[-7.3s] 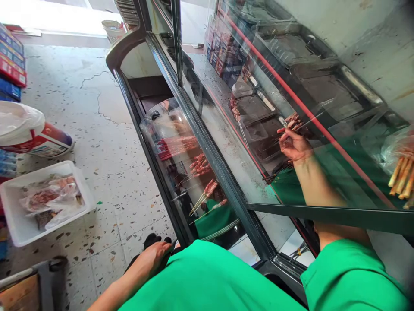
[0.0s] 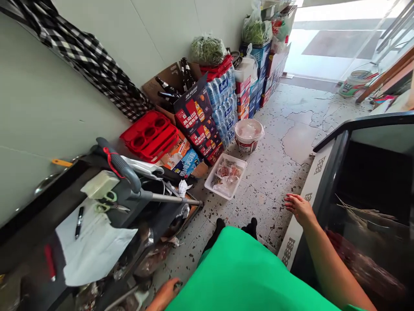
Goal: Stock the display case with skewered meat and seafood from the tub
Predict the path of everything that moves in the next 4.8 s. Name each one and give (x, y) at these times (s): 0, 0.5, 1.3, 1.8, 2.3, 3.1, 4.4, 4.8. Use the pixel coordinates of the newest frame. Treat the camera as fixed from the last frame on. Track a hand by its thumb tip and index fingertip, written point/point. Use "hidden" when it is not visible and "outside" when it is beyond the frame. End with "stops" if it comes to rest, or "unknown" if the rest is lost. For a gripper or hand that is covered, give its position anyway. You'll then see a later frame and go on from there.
large bunch of red meat skewers: (223, 173) (223, 173) (223, 173) (222, 172) (222, 169) (226, 158) outside outside
thin clear plastic bag: (224, 171) (224, 171) (224, 171) (224, 171) (223, 172) (224, 162) (400, 301) outside
right hand: (287, 196)/(288, 195) (253, 188)/(254, 186) (226, 191)/(226, 188) (231, 180)/(230, 181) (226, 186)/(227, 184) (227, 169)/(227, 170) outside unknown

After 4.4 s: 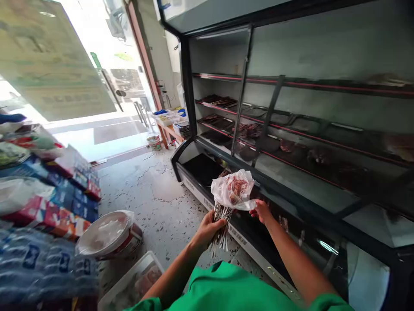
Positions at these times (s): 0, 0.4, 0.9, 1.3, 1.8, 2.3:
large bunch of red meat skewers: (230, 203) (286, 216) (268, 201) (207, 190) (141, 191) (116, 171)
thin clear plastic bag: (234, 190) (286, 203) (268, 190) (229, 175) (177, 174) (131, 172)
left hand: (229, 219)/(221, 218) (290, 236)/(277, 229) (273, 217)/(261, 211) (199, 210)/(193, 206) (133, 208)/(136, 206) (113, 190)/(108, 190)
right hand: (252, 201)/(253, 201) (319, 194)/(323, 193) (293, 182)/(288, 183) (231, 156)/(236, 162) unknown

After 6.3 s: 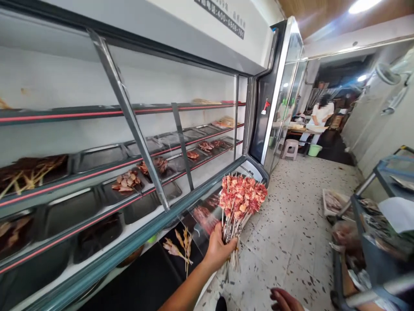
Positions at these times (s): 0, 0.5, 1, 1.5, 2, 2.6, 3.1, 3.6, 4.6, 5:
large bunch of red meat skewers: (238, 207) (238, 180) (236, 168) (232, 171) (233, 166) (234, 159) (232, 159) (230, 159) (239, 149) (239, 151)
flat bunch of red meat on metal skewers: (219, 143) (219, 143) (219, 143) (219, 143) (219, 143) (219, 143) (222, 139) (230, 137) (252, 143) (252, 144)
left hand: (235, 237)/(229, 230) (234, 196)/(230, 193) (242, 176)/(237, 178) (238, 179)/(232, 180) unknown

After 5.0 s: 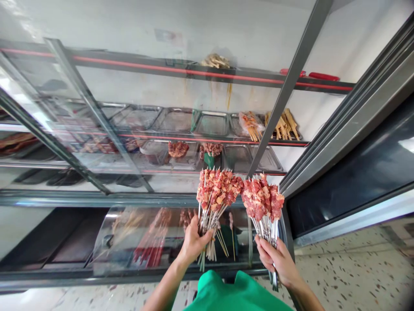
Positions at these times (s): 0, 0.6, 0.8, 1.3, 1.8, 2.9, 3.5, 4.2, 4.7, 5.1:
large bunch of red meat skewers: (215, 200) (217, 201) (217, 200) (215, 199) (218, 195) (219, 196) (222, 196) (227, 193) (228, 195) (227, 196)
flat bunch of red meat on metal skewers: (265, 208) (267, 211) (268, 210) (265, 204) (264, 198) (266, 199) (268, 201) stops
left hand: (213, 228)/(206, 223) (212, 228)/(205, 225) (212, 228)/(206, 224) (213, 227)/(206, 223) (215, 224)/(208, 222) (216, 224)/(208, 221) (219, 224)/(211, 220) (223, 221)/(215, 218) stops
right hand: (259, 239)/(257, 242) (262, 242)/(258, 245) (262, 242)/(259, 244) (273, 232)/(271, 217) (299, 222)/(295, 203) (299, 223)/(296, 205) (302, 226)/(300, 208) stops

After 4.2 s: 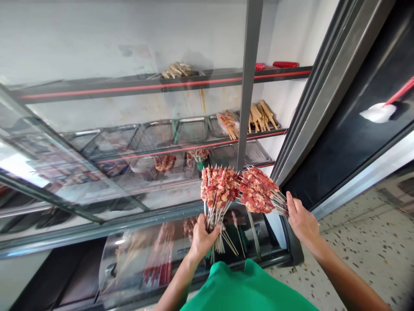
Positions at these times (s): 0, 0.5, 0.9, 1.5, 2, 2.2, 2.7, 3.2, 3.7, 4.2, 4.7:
large bunch of red meat skewers: (217, 196) (218, 198) (218, 199) (219, 197) (221, 194) (219, 193) (228, 201) (196, 210) (190, 214) (190, 208) (182, 205)
flat bunch of red meat on metal skewers: (262, 192) (262, 193) (261, 194) (264, 196) (275, 183) (277, 176) (260, 161) (237, 155) (227, 151) (220, 156) (220, 156)
left hand: (217, 225)/(209, 224) (218, 227)/(210, 226) (217, 228)/(209, 227) (216, 226)/(209, 226) (213, 225)/(209, 224) (209, 222)/(208, 223) (217, 232)/(217, 230) (202, 237)/(196, 244) (199, 241)/(193, 245) (200, 231)/(195, 237) (195, 229)/(187, 232)
right hand: (293, 210)/(287, 192) (293, 212)/(286, 193) (294, 212)/(288, 195) (293, 216)/(287, 196) (290, 208)/(287, 198) (278, 198)/(275, 198) (265, 180)/(267, 180) (248, 165)/(250, 167) (230, 156)/(230, 156) (222, 159)/(225, 161) (200, 225)/(198, 219)

